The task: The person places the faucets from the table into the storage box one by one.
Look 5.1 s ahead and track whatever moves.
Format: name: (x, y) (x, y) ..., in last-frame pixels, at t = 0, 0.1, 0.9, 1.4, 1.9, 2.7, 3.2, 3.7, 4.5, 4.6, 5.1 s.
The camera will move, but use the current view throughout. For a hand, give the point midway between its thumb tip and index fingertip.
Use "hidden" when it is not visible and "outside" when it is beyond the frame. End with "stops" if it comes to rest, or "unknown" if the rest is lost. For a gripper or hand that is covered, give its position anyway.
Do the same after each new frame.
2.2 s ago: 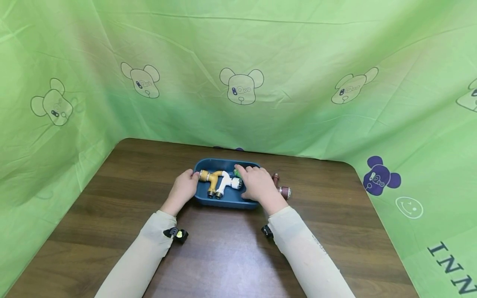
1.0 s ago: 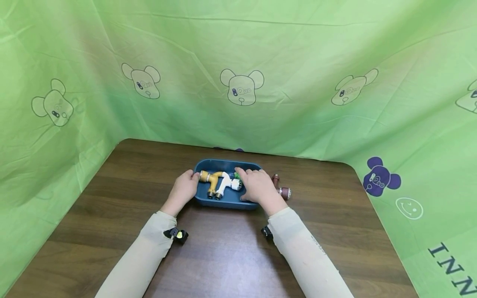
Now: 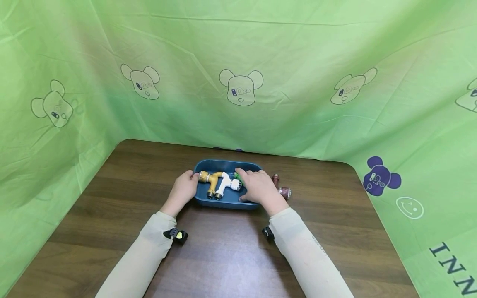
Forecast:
green faucet: (238, 176) (238, 176) (238, 176) (238, 177) (239, 177) (243, 180) (246, 183) stops

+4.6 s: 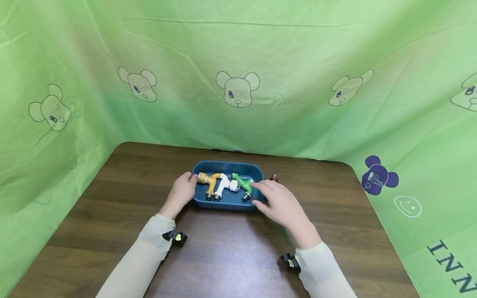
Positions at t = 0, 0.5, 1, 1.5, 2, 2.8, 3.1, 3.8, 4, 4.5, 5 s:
dark red faucet: (274, 178) (274, 178) (274, 178) (274, 178) (274, 178) (274, 178) (274, 178) (278, 191) (276, 192) stops
right hand: (265, 193) (275, 192) (284, 189) (286, 188) (286, 188) (284, 186) (286, 186) (285, 186) (283, 187) (281, 189) (279, 189)

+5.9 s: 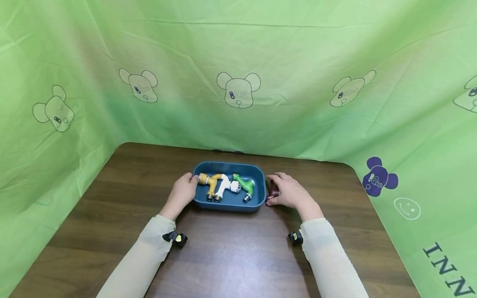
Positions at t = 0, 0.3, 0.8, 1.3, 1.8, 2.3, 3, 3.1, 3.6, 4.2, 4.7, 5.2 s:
dark red faucet: (274, 191) (274, 191) (274, 191) (275, 192) (276, 194) (277, 197) (278, 200) (278, 200) (278, 201) (277, 199) (276, 200) (272, 199)
right hand: (279, 189) (280, 189) (280, 189) (281, 191) (282, 194) (284, 199) (285, 202) (284, 202) (285, 201) (284, 198) (282, 198) (278, 197)

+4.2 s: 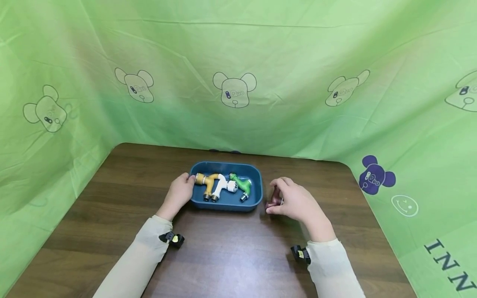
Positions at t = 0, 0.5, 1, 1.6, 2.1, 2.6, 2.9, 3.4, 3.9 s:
dark red faucet: (274, 199) (273, 199) (269, 198) (263, 194) (260, 190) (257, 186) (254, 185) (250, 184) (247, 183)
right hand: (281, 198) (279, 197) (275, 196) (267, 192) (264, 188) (262, 184) (259, 183) (254, 182) (252, 181)

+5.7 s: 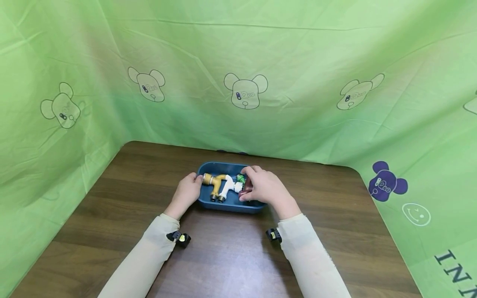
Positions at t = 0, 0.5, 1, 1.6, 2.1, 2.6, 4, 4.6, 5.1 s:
dark red faucet: (247, 186) (247, 187) (247, 188) (246, 189) (246, 189) (246, 190) (245, 194) stops

